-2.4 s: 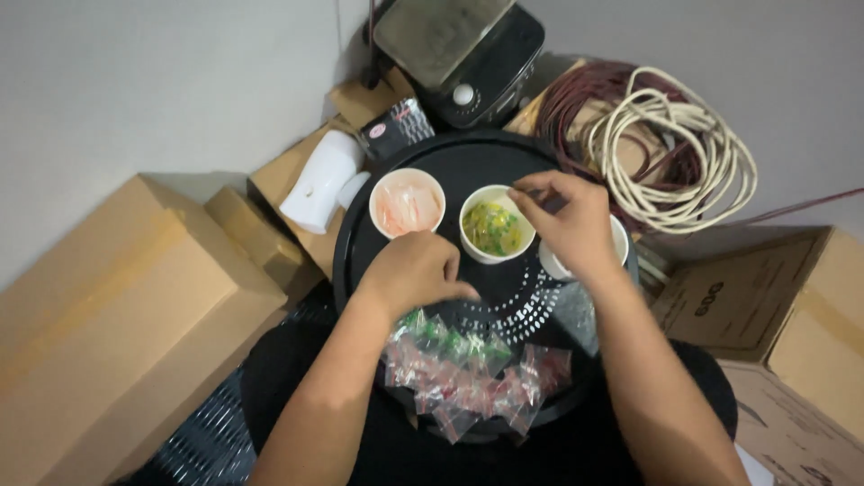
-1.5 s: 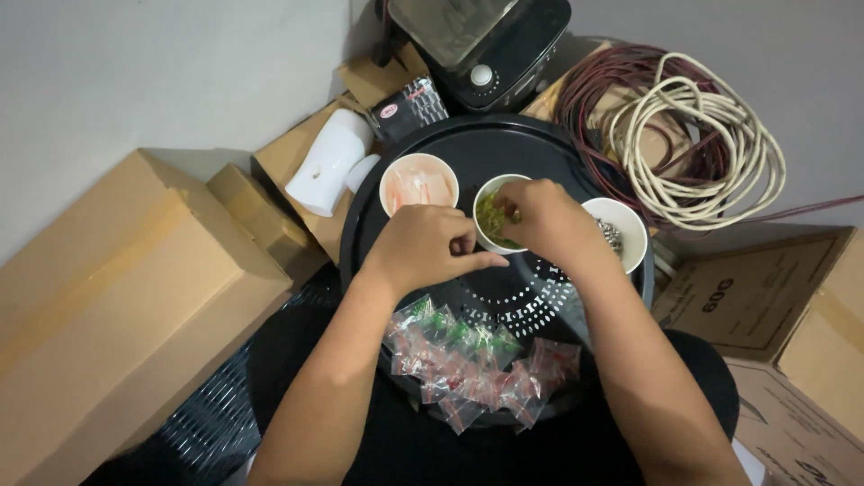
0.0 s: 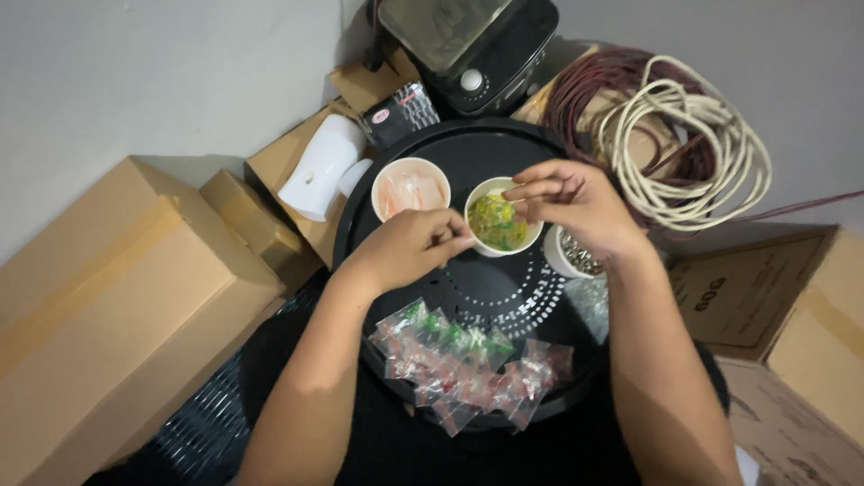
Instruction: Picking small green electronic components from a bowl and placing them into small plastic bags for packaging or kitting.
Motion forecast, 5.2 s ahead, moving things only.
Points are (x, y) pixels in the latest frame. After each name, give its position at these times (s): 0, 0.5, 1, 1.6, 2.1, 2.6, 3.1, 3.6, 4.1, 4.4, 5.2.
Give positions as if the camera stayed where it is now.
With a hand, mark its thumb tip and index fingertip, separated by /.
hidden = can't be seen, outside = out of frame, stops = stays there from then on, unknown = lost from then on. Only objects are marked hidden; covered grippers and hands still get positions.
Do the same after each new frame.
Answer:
small green LED: (475, 239) (457, 276) hidden hidden hidden hidden hidden hidden hidden hidden hidden
small green LED: hidden hidden hidden hidden hidden (495, 206) (484, 207) (471, 253) hidden hidden hidden
left hand: (462, 246)/(468, 242) (451, 274)/(446, 274) (442, 279)/(435, 278) (483, 263)/(483, 260) (482, 258)/(482, 257) (475, 244)/(475, 245) (481, 222)/(481, 208) (469, 256)/(465, 254) (445, 277)/(431, 288) (440, 281)/(430, 290) (469, 300)/(465, 290)
right hand: (521, 217)/(515, 180) (507, 214)/(506, 183) (510, 199)/(507, 180) (511, 213)/(507, 220) (500, 231)/(491, 221) (502, 207)/(492, 202) (496, 206)/(486, 198) (534, 161)/(528, 156) (532, 161)/(530, 159) (530, 161)/(528, 160) (523, 226)/(517, 227)

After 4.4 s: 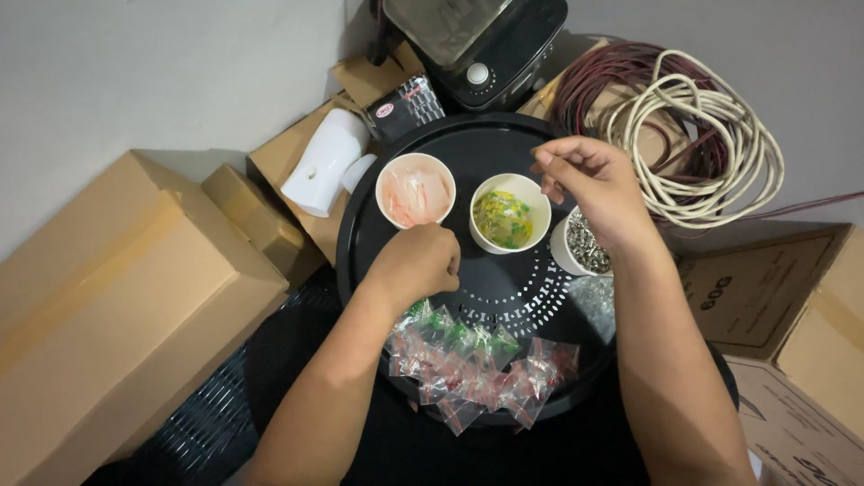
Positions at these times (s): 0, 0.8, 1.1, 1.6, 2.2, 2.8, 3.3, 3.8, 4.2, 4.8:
small green LED: hidden hidden hidden hidden hidden hidden (505, 205) (504, 216) (490, 272) hidden
left hand: (446, 277)/(437, 286) (477, 296)/(473, 286) (477, 280)/(475, 278) (467, 302)/(458, 289) (452, 267)/(455, 269) (458, 261)/(456, 262) (490, 218)/(488, 214) (495, 220)/(496, 217) (489, 273)/(485, 271) (464, 285)/(462, 288)
right hand: (541, 155)/(538, 154) (532, 222)/(525, 222) (528, 223)/(521, 227) (520, 223)/(526, 226) (523, 218)/(521, 216) (515, 230)/(511, 189) (513, 218)/(504, 183) (510, 226)/(506, 203) (517, 221)/(512, 204) (515, 227)/(521, 213)

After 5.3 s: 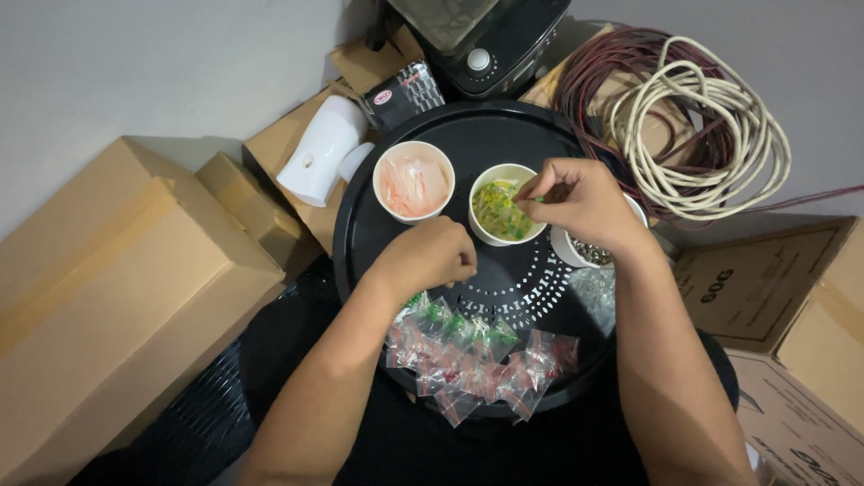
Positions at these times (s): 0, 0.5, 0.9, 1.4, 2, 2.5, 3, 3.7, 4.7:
small green LED: hidden hidden hidden hidden hidden (505, 221) (500, 227) (470, 286) hidden
left hand: (468, 271)/(468, 276) (471, 266)/(465, 273) (472, 265)/(465, 272) (477, 274)/(472, 278) (473, 287)/(472, 284) (493, 230)/(490, 213) (491, 234)/(490, 224) (463, 281)/(462, 281) (496, 266)/(482, 257)
right hand: (517, 214)/(523, 203) (514, 211)/(523, 203) (512, 213)/(520, 204) (515, 214)/(523, 205) (511, 213)/(519, 205) (513, 227)/(501, 190) (506, 238)/(494, 199) (518, 215)/(508, 187) (523, 206)/(520, 209)

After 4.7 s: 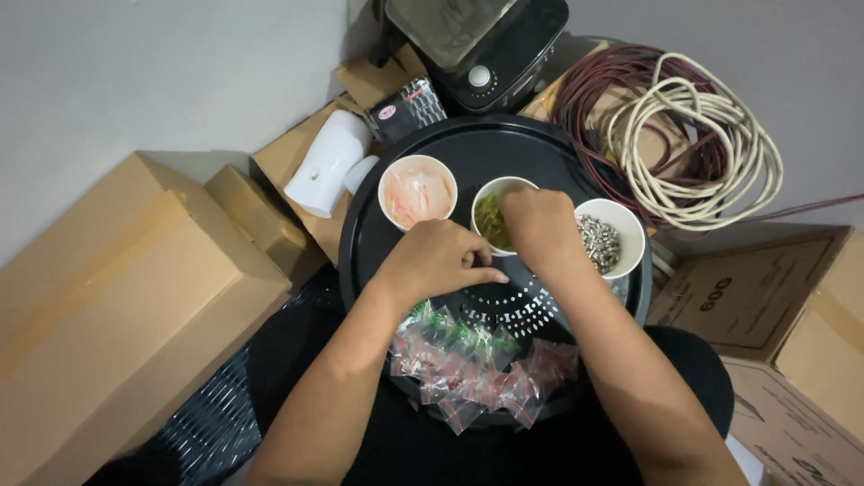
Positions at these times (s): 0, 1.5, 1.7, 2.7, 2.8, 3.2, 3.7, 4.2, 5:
small green LED: hidden (517, 206) (518, 207) (503, 230) (498, 258) hidden hidden hidden hidden
left hand: (498, 276)/(485, 267) (492, 240)/(489, 239) (490, 238)/(490, 237) (498, 239)/(496, 232) (492, 266)/(492, 262) (478, 293)/(466, 295) (475, 295)/(470, 298) (491, 283)/(483, 270) (510, 258)/(498, 251)
right hand: (524, 217)/(521, 220) (529, 214)/(523, 202) (528, 217)/(520, 199) (531, 200)/(515, 209) (554, 172)/(528, 182) (548, 173)/(527, 184) (545, 187)/(535, 187) (518, 194)/(520, 201) (510, 204)/(511, 188)

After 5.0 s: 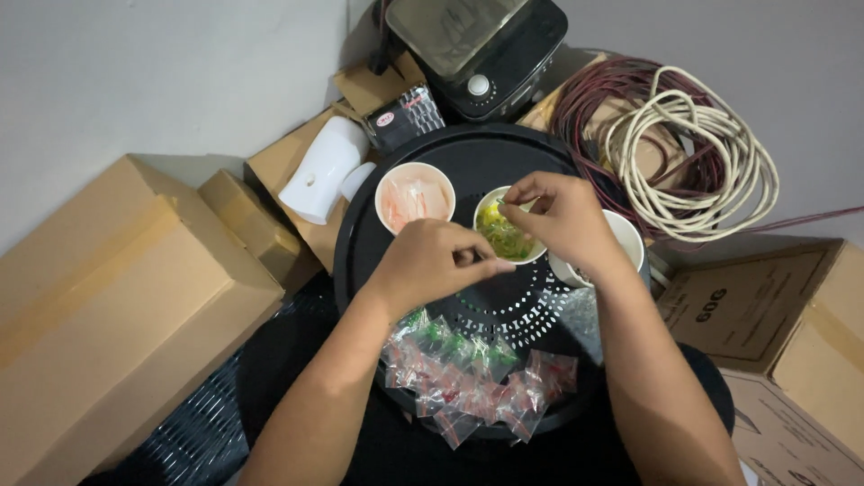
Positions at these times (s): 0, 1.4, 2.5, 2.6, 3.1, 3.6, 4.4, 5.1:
left hand: (508, 268)/(496, 261) (481, 298)/(466, 305) (501, 267)/(478, 269) (501, 266)/(477, 268) (496, 261)/(478, 263) (503, 246)/(498, 239) (501, 226)/(496, 224) (477, 304)/(476, 306)
right hand: (509, 212)/(509, 196) (517, 215)/(519, 204) (504, 231)/(497, 223) (502, 230)/(501, 223) (511, 224)/(508, 199) (523, 217)/(517, 195) (520, 208)/(521, 190) (522, 203)/(521, 185)

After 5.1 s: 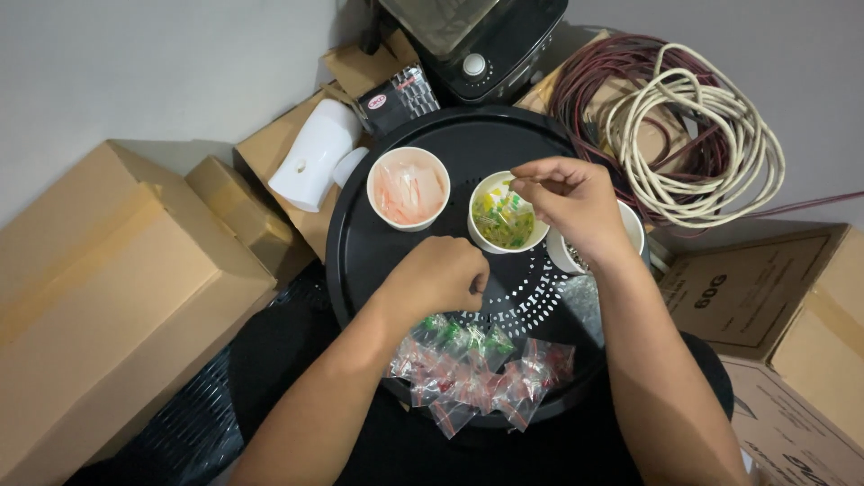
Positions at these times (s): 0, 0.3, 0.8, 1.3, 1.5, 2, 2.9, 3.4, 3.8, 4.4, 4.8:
small green LED: hidden hidden hidden hidden (499, 198) (496, 204) (492, 212) (475, 215) (499, 294) hidden hidden
left hand: (472, 294)/(471, 295) (483, 296)/(475, 296) (499, 229)/(487, 212) (488, 221)/(483, 216) (486, 215)/(482, 210) (493, 214)/(491, 209) (482, 215)/(483, 208) (471, 220)/(471, 219) (494, 290)/(486, 297) (501, 293)/(498, 298) (473, 241)/(471, 235)
right hand: (517, 190)/(517, 171) (517, 190)/(518, 171) (516, 194)/(514, 174) (521, 191)/(512, 175) (513, 200)/(503, 191) (501, 205)/(499, 191) (499, 226)/(493, 158) (514, 214)/(509, 155) (516, 200)/(512, 162) (511, 206)/(507, 173) (505, 208)/(501, 177)

